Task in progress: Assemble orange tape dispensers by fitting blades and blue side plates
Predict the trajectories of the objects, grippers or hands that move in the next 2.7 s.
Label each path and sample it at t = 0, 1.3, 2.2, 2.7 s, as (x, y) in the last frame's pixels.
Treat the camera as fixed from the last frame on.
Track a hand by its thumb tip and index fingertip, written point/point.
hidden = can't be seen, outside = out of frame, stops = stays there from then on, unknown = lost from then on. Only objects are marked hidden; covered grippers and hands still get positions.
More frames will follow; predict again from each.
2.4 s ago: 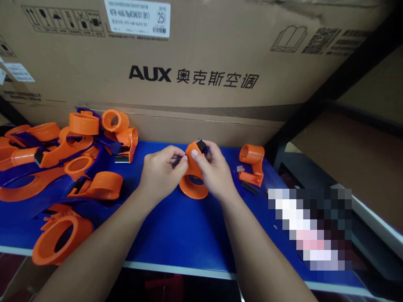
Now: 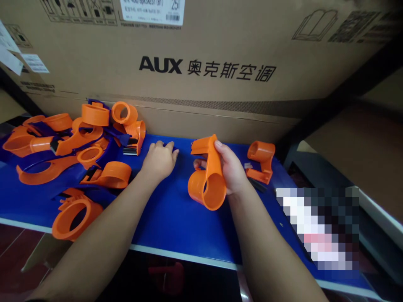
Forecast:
orange tape dispenser body: (208, 174) (213, 171) (207, 182) (205, 183)
left hand: (176, 150)/(171, 145) (183, 141)/(183, 130) (193, 161)/(200, 149) (190, 162)/(201, 149)
right hand: (216, 137)/(199, 145) (212, 141)/(192, 146) (198, 149)/(200, 151) (198, 149)/(202, 152)

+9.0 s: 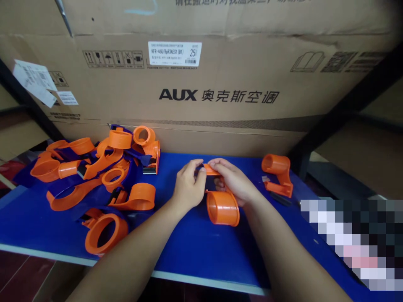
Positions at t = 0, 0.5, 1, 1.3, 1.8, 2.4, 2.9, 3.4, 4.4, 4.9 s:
orange tape dispenser body: (222, 197) (225, 196) (224, 197) (223, 198) (228, 199) (231, 198) (232, 203) (231, 202) (241, 193) (232, 183)
small blue side plate: (200, 170) (203, 169) (203, 170) (202, 171) (198, 173) hidden hidden hidden (172, 181) (172, 181)
black roller: hidden hidden hidden hidden hidden (204, 174) (202, 180) (202, 179) (208, 182) (212, 184)
left hand: (203, 167)/(206, 160) (210, 173)/(211, 159) (206, 177)/(210, 162) (206, 179)/(211, 164) (199, 178)/(206, 167) (190, 172)/(199, 164) (183, 175)/(176, 166) (196, 177)/(188, 162) (207, 188)/(203, 190) (213, 187)/(205, 190)
right hand: (210, 162)/(211, 164) (213, 162)/(214, 163) (212, 164)/(213, 164) (212, 165)/(211, 165) (214, 165)/(213, 165) (213, 166)/(214, 167) (210, 171)/(211, 173) (210, 170)/(211, 171) (226, 162)/(227, 162) (223, 167)/(222, 160)

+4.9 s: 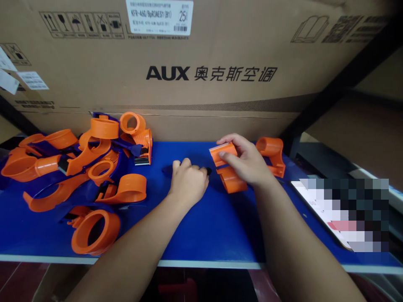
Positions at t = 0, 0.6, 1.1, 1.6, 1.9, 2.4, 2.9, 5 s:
orange tape dispenser body: (229, 168) (221, 168) (230, 173) (245, 172) (249, 165) (228, 165) (227, 164) (254, 157)
black roller: (208, 171) hidden hidden hidden hidden hidden hidden (289, 183)
metal cutting blade: hidden hidden hidden (213, 169) (214, 172) (212, 187) hidden hidden
left hand: (209, 174)/(201, 178) (204, 159)/(207, 156) (206, 164)/(208, 166) (207, 166)/(208, 169) (206, 170)/(205, 173) (210, 176)/(203, 172) (216, 180)/(212, 183) unknown
right hand: (220, 153)/(218, 145) (212, 166)/(209, 155) (217, 168)/(222, 160) (232, 162)/(240, 153) (242, 154)/(253, 145) (224, 167)/(235, 164) (219, 173)/(227, 173) unknown

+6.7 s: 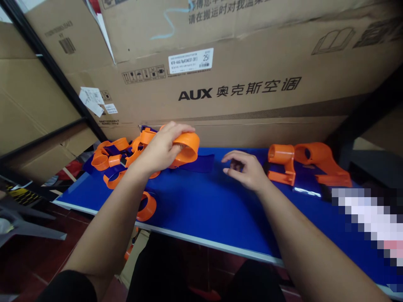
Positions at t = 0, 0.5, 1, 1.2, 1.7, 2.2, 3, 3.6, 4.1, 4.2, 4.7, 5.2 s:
orange tape dispenser body: (181, 149) (217, 161) (223, 159) (226, 154) (230, 148) (234, 156) (228, 158) (228, 161) (227, 163) (224, 162) (231, 149) (233, 148)
curved blue plastic cover: (196, 164) (226, 151) (222, 141) (221, 144) (221, 147) (231, 138) (226, 143) (222, 143) (220, 144) (221, 145) (206, 145) (208, 167)
left hand: (178, 142)/(193, 131) (218, 131)/(215, 132) (219, 149)/(212, 145) (219, 153)/(219, 151) (219, 153)/(218, 150) (227, 156)/(223, 156) (224, 160)/(223, 165) (227, 156)/(217, 152) (217, 149)/(215, 157) (216, 149)/(215, 157) (200, 149)/(202, 153) (205, 164)/(202, 164)
right hand: (222, 169)/(223, 164) (227, 167)/(219, 162) (221, 157)/(223, 156) (220, 163)/(223, 158) (219, 168)/(222, 157) (229, 157)/(231, 151) (221, 160)/(225, 157) (221, 160)/(223, 157) (216, 165)/(221, 161) (217, 166)/(220, 162) (226, 159)/(232, 160) (229, 157)/(235, 160)

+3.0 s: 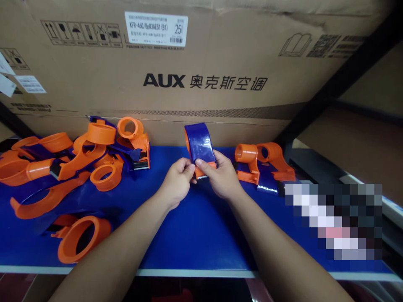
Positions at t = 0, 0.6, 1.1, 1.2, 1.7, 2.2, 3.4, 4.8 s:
orange tape dispenser body: (201, 159) (203, 164) (201, 166) (198, 164) (204, 148) (207, 147) (201, 149) (223, 155)
curved blue plastic cover: (200, 143) (197, 142) (194, 144) (195, 145) (177, 144) (179, 168) hidden hidden
left hand: (197, 162)/(196, 168) (201, 158)/(189, 153) (190, 149)/(188, 159) (189, 150)/(188, 159) (171, 148)/(173, 154) (175, 164)/(172, 165) (200, 169)/(193, 149) (193, 161)/(188, 158)
right hand: (195, 163)/(198, 158) (195, 162)/(196, 158) (189, 169)/(194, 162) (189, 169)/(192, 164) (199, 160)/(205, 161) (202, 157)/(207, 160) (195, 173)/(191, 152) (193, 168)/(189, 152)

